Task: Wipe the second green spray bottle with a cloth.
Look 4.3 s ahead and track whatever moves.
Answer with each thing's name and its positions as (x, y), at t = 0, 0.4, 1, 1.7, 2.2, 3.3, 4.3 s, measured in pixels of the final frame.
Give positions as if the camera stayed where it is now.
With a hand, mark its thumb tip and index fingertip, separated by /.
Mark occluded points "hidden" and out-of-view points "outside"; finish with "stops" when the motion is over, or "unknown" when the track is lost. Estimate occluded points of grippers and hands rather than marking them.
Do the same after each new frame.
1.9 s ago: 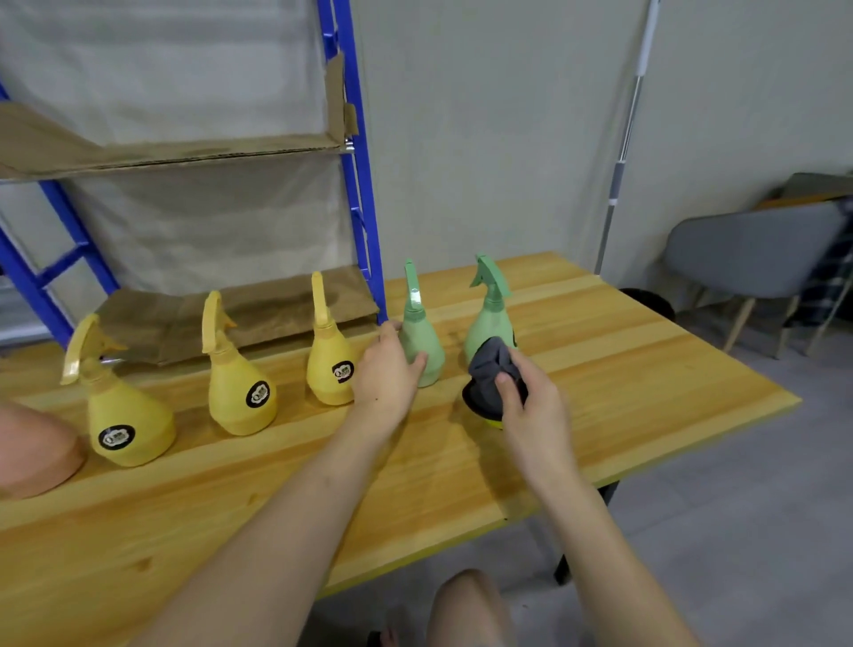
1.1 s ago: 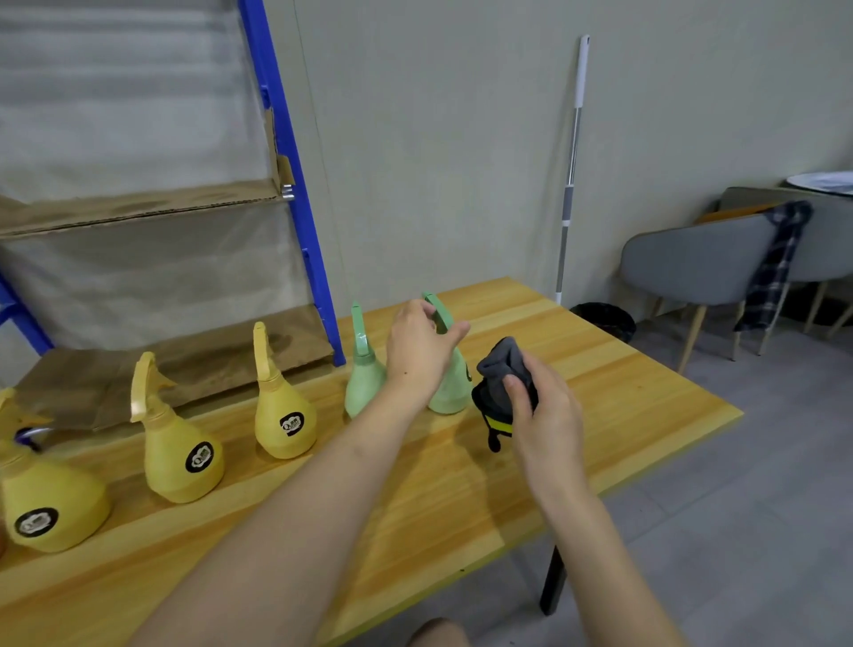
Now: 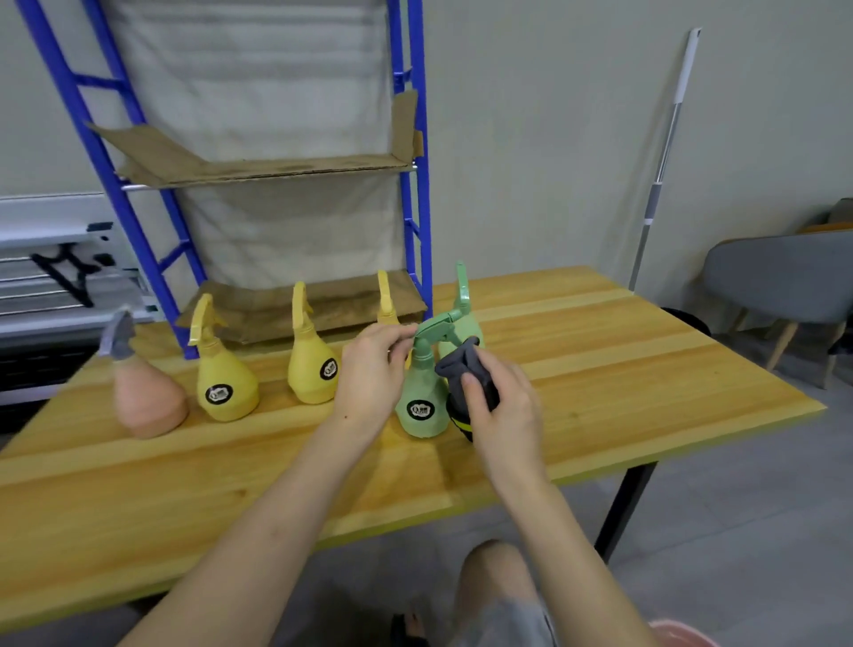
green spray bottle: (422, 391) (369, 404) (372, 406) (374, 408) (373, 410) (377, 408) (368, 406)
gray and yellow cloth: (465, 383) (407, 392) (380, 377) (382, 377) (375, 383) (409, 380) (428, 422)
left hand: (405, 338)/(415, 325) (352, 365)/(348, 336) (368, 394)/(364, 369) (368, 392)/(356, 364) (368, 397)/(366, 368) (372, 393)/(359, 363) (348, 377)/(347, 358)
right hand: (469, 377)/(477, 350) (411, 392)/(415, 361) (384, 386)/(375, 358) (388, 383)/(380, 357) (387, 390)/(369, 367) (413, 358)/(406, 348) (428, 389)/(404, 371)

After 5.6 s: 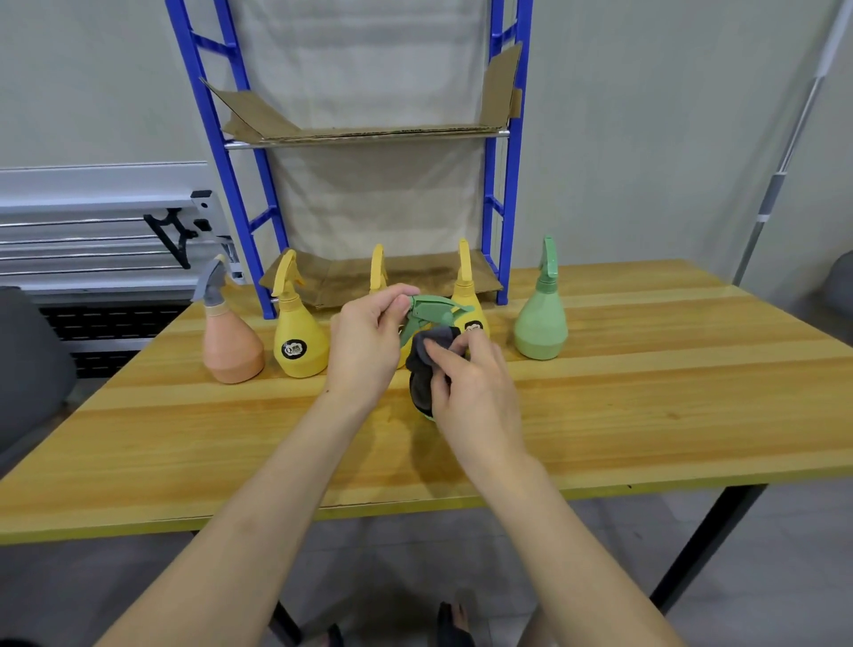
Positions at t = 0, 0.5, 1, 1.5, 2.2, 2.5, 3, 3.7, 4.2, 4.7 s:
green spray bottle: (432, 352) (438, 357) (441, 371) (447, 379) (444, 382) (440, 384) (444, 371) stops
gray and yellow cloth: (429, 370) (427, 379) (440, 365) (441, 324) (450, 347) (451, 361) (488, 383) (462, 393) (454, 373) (458, 370)
left hand: (399, 296)/(419, 296) (399, 297)/(420, 296) (399, 292)/(419, 297) (402, 292)/(419, 291) (404, 294)/(413, 292) (404, 296)/(415, 292) (388, 340)/(387, 339) (416, 369)/(426, 349) (417, 361)/(426, 338) (415, 362)/(425, 336)
right hand: (439, 366)/(427, 343) (439, 371)/(430, 346) (460, 348)/(454, 323) (462, 301)/(451, 281) (481, 311)/(459, 319) (481, 342)/(469, 321) (521, 365)/(509, 336) (468, 375)/(474, 378) (459, 353)/(455, 344) (462, 347)/(453, 336)

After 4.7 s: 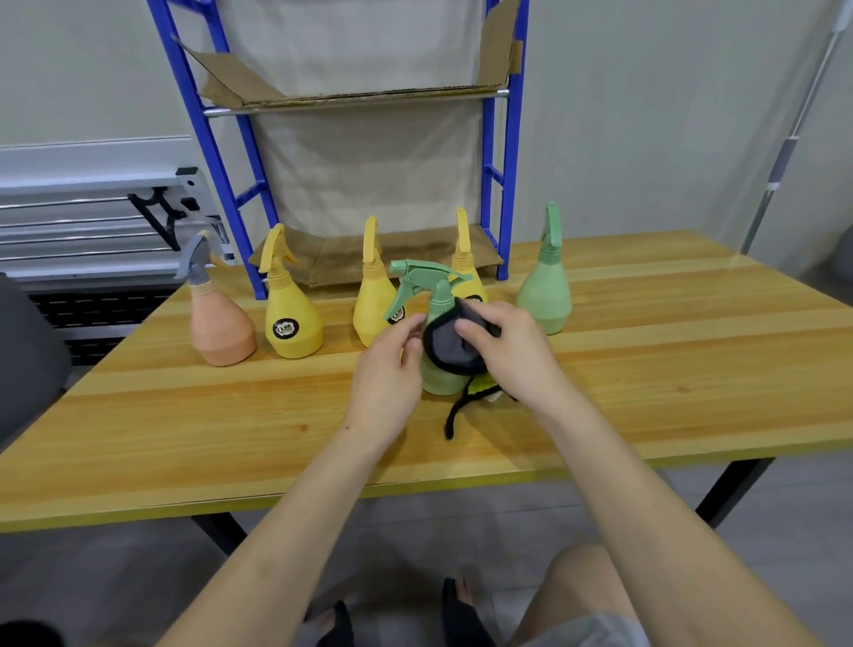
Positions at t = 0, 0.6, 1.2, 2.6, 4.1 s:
green spray bottle: (440, 343) (423, 346) (421, 349) (411, 346) (401, 358)
gray and yellow cloth: (457, 345) (448, 372) (448, 383) (430, 375) (431, 388)
left hand: (411, 338)/(421, 311) (413, 335)/(414, 310) (418, 343)/(412, 316) (401, 343)/(401, 316) (390, 351)/(391, 331)
right hand: (461, 321)/(451, 310) (449, 342)/(440, 325) (451, 361)/(445, 331) (429, 349)/(442, 309) (429, 374)/(424, 336)

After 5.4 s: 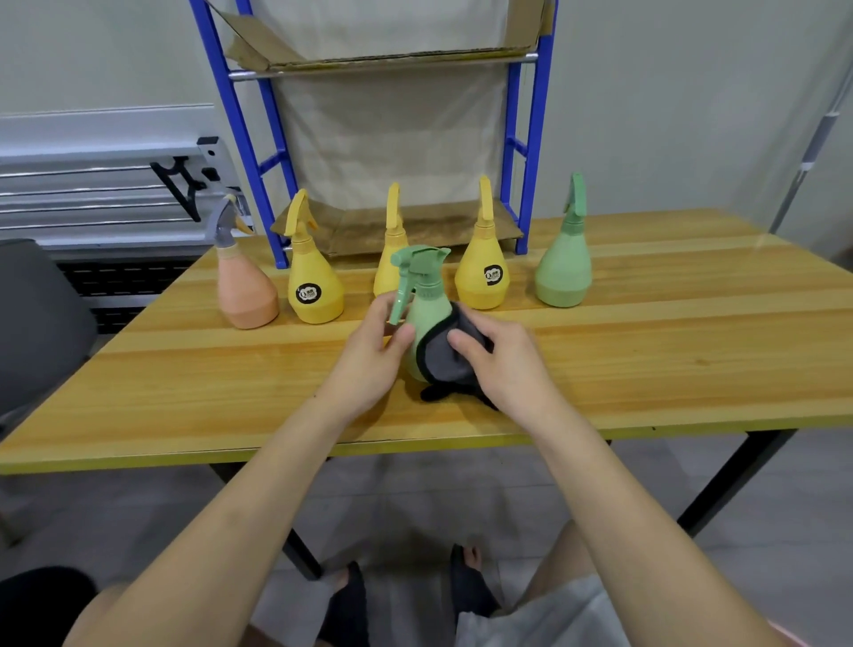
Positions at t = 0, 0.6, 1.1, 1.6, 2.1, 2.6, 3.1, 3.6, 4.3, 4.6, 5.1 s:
green spray bottle: (428, 324) (408, 330) stops
gray and yellow cloth: (452, 355) (455, 382) (450, 377) (461, 374) (462, 363) (464, 355) (455, 373) (454, 370) (457, 357) (449, 381) (458, 352)
left hand: (411, 325)/(409, 295) (421, 316)/(393, 292) (416, 319)/(400, 291) (435, 315)/(398, 295) (426, 320)/(419, 301) (414, 330)/(413, 299) (423, 327)/(405, 293) (397, 321)/(398, 289) (417, 339)/(398, 304) (398, 331)/(395, 296) (396, 332)/(397, 297)
right hand: (451, 334)/(450, 302) (454, 386)/(474, 335) (475, 362)/(462, 348) (444, 404)/(461, 341) (453, 381)/(445, 356) (461, 365)/(447, 336) (449, 383)/(445, 369) (451, 381)/(441, 370) (461, 361)/(434, 347) (447, 389)/(435, 358) (463, 354)/(445, 341)

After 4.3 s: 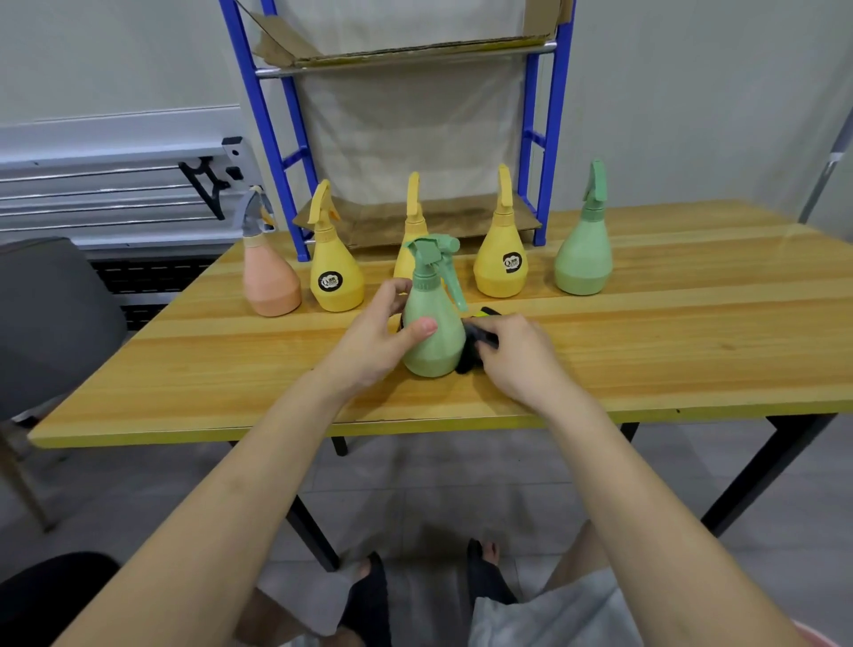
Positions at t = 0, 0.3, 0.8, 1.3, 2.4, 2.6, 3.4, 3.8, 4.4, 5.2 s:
green spray bottle: (431, 319) (428, 313) (434, 315) (429, 306) (433, 308) (432, 305) (454, 305) (560, 301) (652, 265) (637, 278)
gray and yellow cloth: (477, 340) (470, 363) (478, 336) (471, 365) (477, 343) (464, 364) (516, 324) (653, 302) (741, 282) (496, 279)
left hand: (438, 320)/(419, 288) (419, 314)/(416, 281) (417, 315)/(418, 281) (445, 316)/(416, 284) (438, 328)/(411, 275) (434, 326)/(412, 274) (476, 328)/(438, 270) (589, 329)/(542, 269) (675, 286)/(635, 240) (409, 292)/(411, 275)
right hand: (481, 344)/(455, 331) (468, 370)/(456, 340) (483, 338)/(465, 325) (476, 374)/(461, 356) (482, 339)/(470, 341) (467, 369)/(451, 359) (524, 328)/(512, 320) (662, 307)/(658, 283) (751, 288)/(750, 267) (498, 285)/(492, 260)

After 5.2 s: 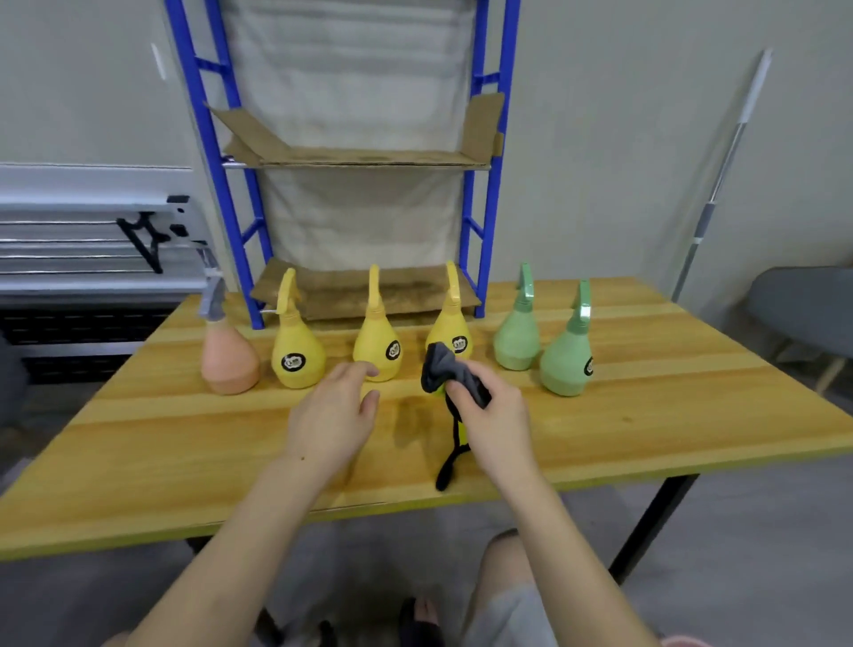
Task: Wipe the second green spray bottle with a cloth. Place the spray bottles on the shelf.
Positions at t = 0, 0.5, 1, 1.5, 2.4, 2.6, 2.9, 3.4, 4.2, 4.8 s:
gray and yellow cloth: (452, 382) (152, 440) (92, 467) (119, 445) stops
pink spray bottle: (225, 347) (225, 347) (225, 347) (225, 347) (233, 345) (246, 342) (252, 324) (297, 259) (318, 263) (311, 249)
yellow spray bottle: (296, 343) (296, 343) (296, 343) (296, 343) (291, 341) (295, 341) (297, 318) (344, 253) (367, 263) (356, 243)
left hand: (374, 386)/(376, 369) (80, 481)/(85, 459) outside (83, 427)/(90, 408) (230, 336)/(219, 333) (246, 327)/(228, 322) (251, 307)/(239, 305) (300, 232)/(292, 243) (315, 250)/(309, 250) (323, 275)/(332, 268)
right hand: (452, 384)/(447, 362) (149, 433)/(133, 414) (73, 510)/(81, 456) (179, 408)/(175, 388) (274, 314)/(295, 319) (279, 316)/(294, 318) (283, 294)/(298, 298) (328, 230)/(343, 230) (362, 247)/(373, 245) (364, 251)/(388, 250)

